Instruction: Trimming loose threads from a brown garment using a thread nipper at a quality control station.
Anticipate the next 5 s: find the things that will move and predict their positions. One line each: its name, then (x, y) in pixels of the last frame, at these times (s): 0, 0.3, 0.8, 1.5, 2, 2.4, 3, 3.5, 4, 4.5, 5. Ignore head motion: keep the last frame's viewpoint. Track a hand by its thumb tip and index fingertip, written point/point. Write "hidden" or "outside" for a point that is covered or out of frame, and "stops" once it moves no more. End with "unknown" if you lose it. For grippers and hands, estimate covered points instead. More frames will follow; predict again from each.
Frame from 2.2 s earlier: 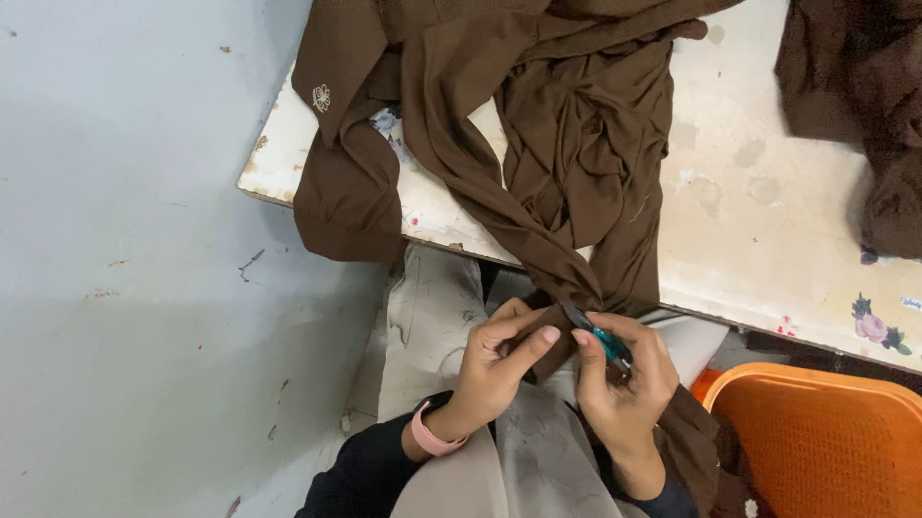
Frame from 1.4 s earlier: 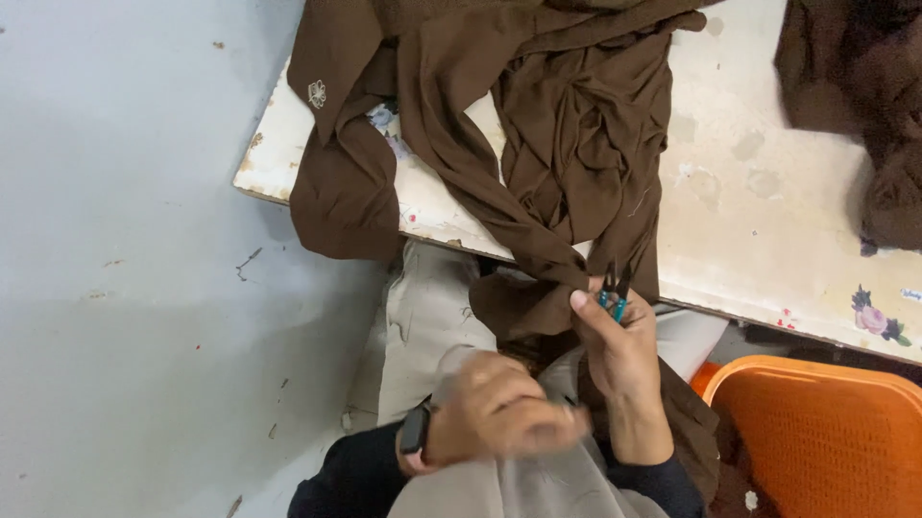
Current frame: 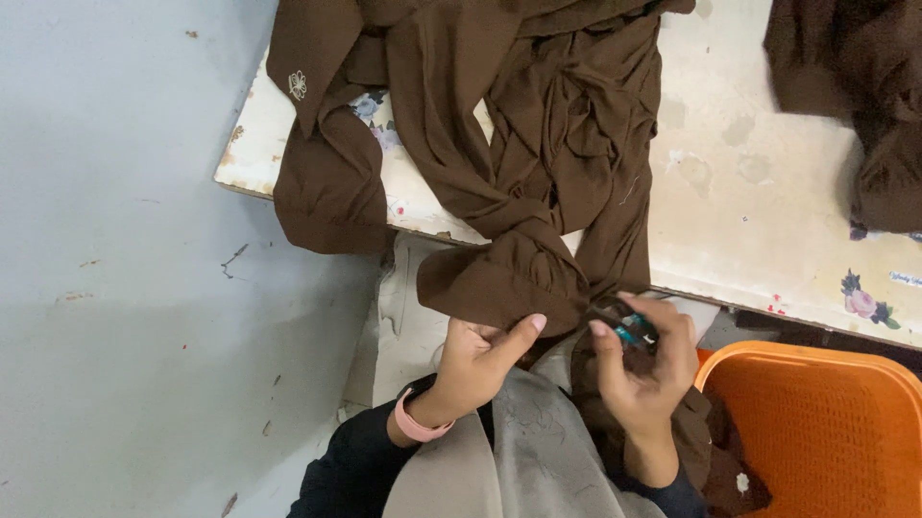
teal-handled thread nipper: (622, 327) (600, 328) (612, 330) (617, 350) (597, 333) (594, 327) (629, 324) (652, 370) (804, 331) (635, 352) (661, 332)
left hand: (540, 319)/(540, 300) (538, 318)/(528, 322) (536, 320)/(529, 313) (543, 321)/(538, 318) (533, 314)/(504, 327) (539, 316)/(512, 338) (541, 304)/(542, 284) (563, 318)/(563, 299) (549, 328)/(546, 307) (539, 310)/(534, 287) (515, 290)/(532, 296)
right hand: (595, 319)/(626, 300) (586, 324)/(599, 309) (590, 328)/(606, 310) (576, 340)/(607, 312) (582, 339)/(597, 315) (586, 325)/(593, 321) (593, 306)/(610, 298) (626, 335)/(614, 348) (797, 296)/(794, 299) (602, 339)/(595, 322) (621, 302)/(638, 292)

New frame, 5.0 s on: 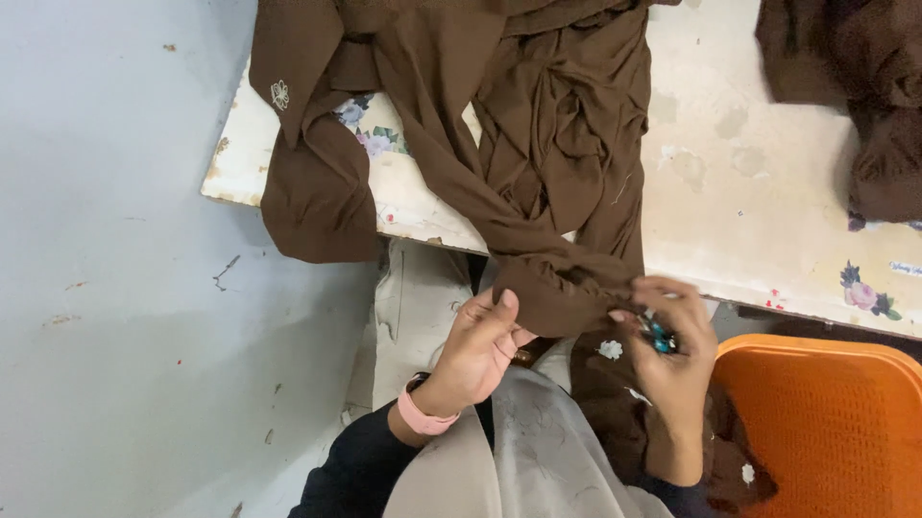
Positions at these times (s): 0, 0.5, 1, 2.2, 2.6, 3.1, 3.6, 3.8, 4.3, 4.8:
teal-handled thread nipper: (655, 334) (625, 375) (630, 343) (640, 335) (630, 345) (601, 346) (599, 346) (599, 345) (575, 332) (615, 313)
brown garment with embroidered flowers: (435, 115) (460, 108) (457, 107) (451, 110) (451, 112) (450, 115) (452, 115) (453, 115) (456, 123) (469, 116)
left hand: (508, 295)/(525, 300) (574, 339)/(586, 337) (562, 325)/(577, 306) (554, 344)/(549, 347) (562, 343)/(559, 353) (552, 332)/(558, 348) (556, 334)/(563, 351) (557, 326)/(555, 351) (484, 329)/(469, 310) (536, 340)/(559, 324)
right hand: (615, 305)/(631, 294) (605, 336)/(604, 322) (601, 346)/(628, 328) (606, 339)/(623, 322) (607, 336)/(621, 339) (587, 349)/(612, 335) (590, 344)/(609, 338) (586, 343)/(602, 335) (534, 336)/(539, 312) (580, 316)/(592, 286)

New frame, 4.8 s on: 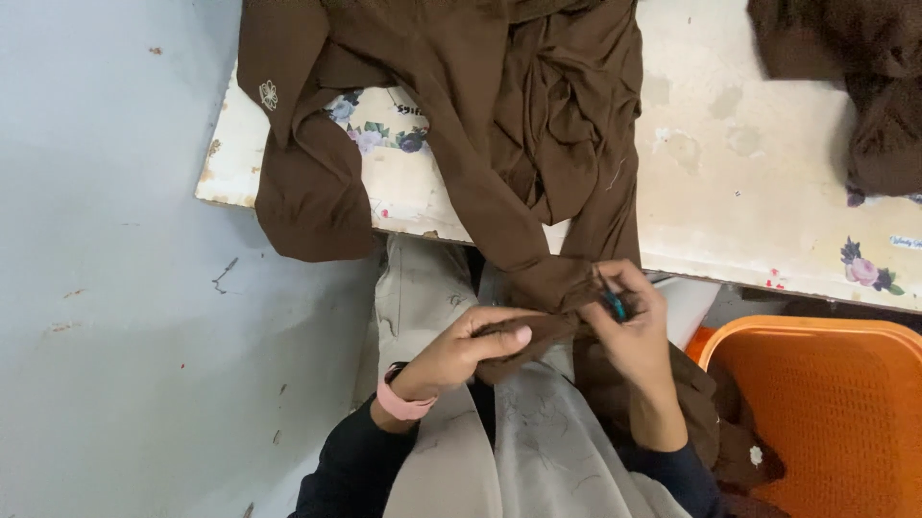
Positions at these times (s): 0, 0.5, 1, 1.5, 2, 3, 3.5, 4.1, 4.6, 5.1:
teal-handled thread nipper: (612, 301) (623, 363) (661, 351) (631, 323) (637, 347) (661, 336) (690, 342) (684, 346) (652, 360) (665, 352)
left hand: (533, 330)/(556, 314) (568, 345)/(593, 310) (581, 330)/(606, 303) (582, 332)/(604, 305) (592, 341)/(605, 300) (576, 336)/(598, 303) (568, 336)/(588, 309) (508, 291)/(522, 251) (544, 317)/(557, 281) (540, 311)/(566, 287)
right hand: (578, 306)/(588, 276) (611, 323)/(604, 314) (643, 351)/(671, 341) (637, 322)/(647, 317) (629, 337)/(647, 321) (644, 333)/(651, 326) (658, 333)/(670, 315) (646, 320)/(638, 328) (587, 335)/(616, 299) (635, 326)/(620, 323)

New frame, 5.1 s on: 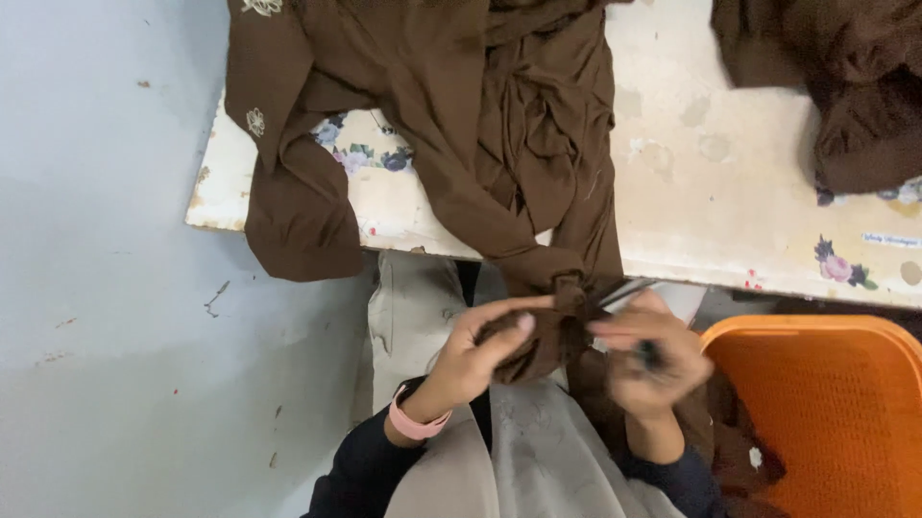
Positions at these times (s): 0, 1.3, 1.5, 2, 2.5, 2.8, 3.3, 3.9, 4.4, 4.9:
teal-handled thread nipper: (645, 354) (626, 356) (644, 350) (616, 348) (609, 365) (612, 348) (597, 377) (670, 331) (617, 353) (539, 395)
brown garment with embroidered flowers: (444, 115) (433, 120) (437, 121) (439, 124) (442, 128) (443, 129) (439, 131) (433, 128) (439, 83) (440, 78)
left hand: (524, 319)/(548, 295) (453, 360)/(461, 261) (494, 362)/(451, 271) (569, 379)/(556, 316) (545, 332)/(545, 326) (547, 337)/(547, 331) (551, 347)/(505, 285) (535, 319)/(479, 267) (484, 333)/(508, 312) (511, 348)/(507, 346)
right hand: (616, 330)/(602, 328) (565, 335)/(592, 340) (582, 327)/(602, 331) (572, 336)/(563, 339) (614, 348)/(616, 344) (590, 350)/(611, 336) (547, 391)/(575, 353) (624, 319)/(629, 304) (572, 329)/(584, 310) (556, 351)/(522, 332)

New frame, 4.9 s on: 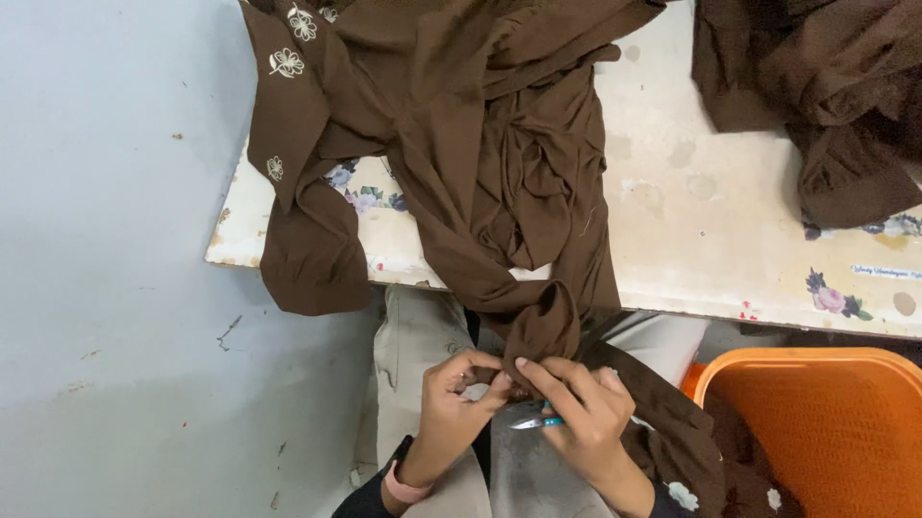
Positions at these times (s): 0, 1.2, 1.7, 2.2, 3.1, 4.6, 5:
teal-handled thread nipper: (542, 422) (542, 387) (549, 435) (618, 379) (608, 369) (694, 119) (727, 142)
brown garment with embroidered flowers: (444, 127) (431, 91) (430, 88) (413, 46) (463, 31) (444, 146) (434, 139)
left hand: (514, 376)/(510, 374) (515, 375)/(528, 340) (534, 409)/(533, 358) (111, 13)/outside (373, 106)/(378, 58) (377, 265)/(407, 255) (391, 251)/(426, 211)
right hand: (557, 378)/(524, 360) (575, 380)/(540, 354) (557, 409)/(532, 383) (592, 344)/(602, 324) (586, 347)/(580, 340) (650, 135)/(661, 142) (693, 156)/(682, 163)

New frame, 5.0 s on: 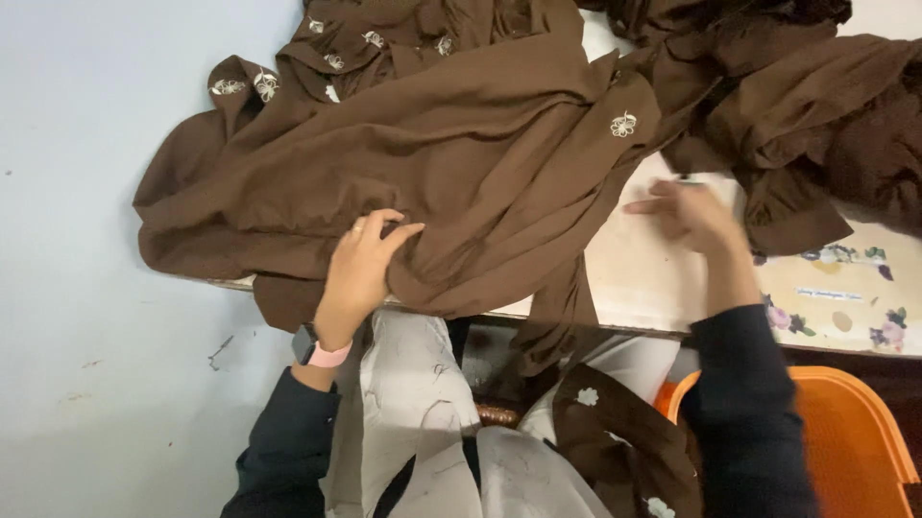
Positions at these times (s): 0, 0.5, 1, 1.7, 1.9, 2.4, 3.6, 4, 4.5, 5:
teal-handled thread nipper: (684, 178) hidden hidden (648, 331) (669, 356) (569, 344) (551, 333) (557, 335) (580, 346) (582, 366)
brown garment with embroidered flowers: (432, 165) (456, 148) (523, 179) (539, 199) (543, 186) (534, 192) (536, 193) stops
left hand: (387, 267)/(422, 230) (392, 240)/(401, 210) (485, 259)/(478, 204) (523, 168)/(510, 141) (495, 256)/(484, 195) (486, 313)/(491, 279) (514, 321)/(502, 281) (518, 323)/(506, 286) (516, 333)/(514, 330) (531, 361)/(523, 370)
right hand: (656, 190)/(648, 196) (762, 126)/(781, 146) (829, 259)/(788, 215) (673, 326)/(654, 309) (655, 361)/(660, 323) (547, 351)/(562, 328) (530, 333)/(545, 316) (538, 330)/(548, 318) (563, 341)/(570, 331) (570, 363)/(574, 354)

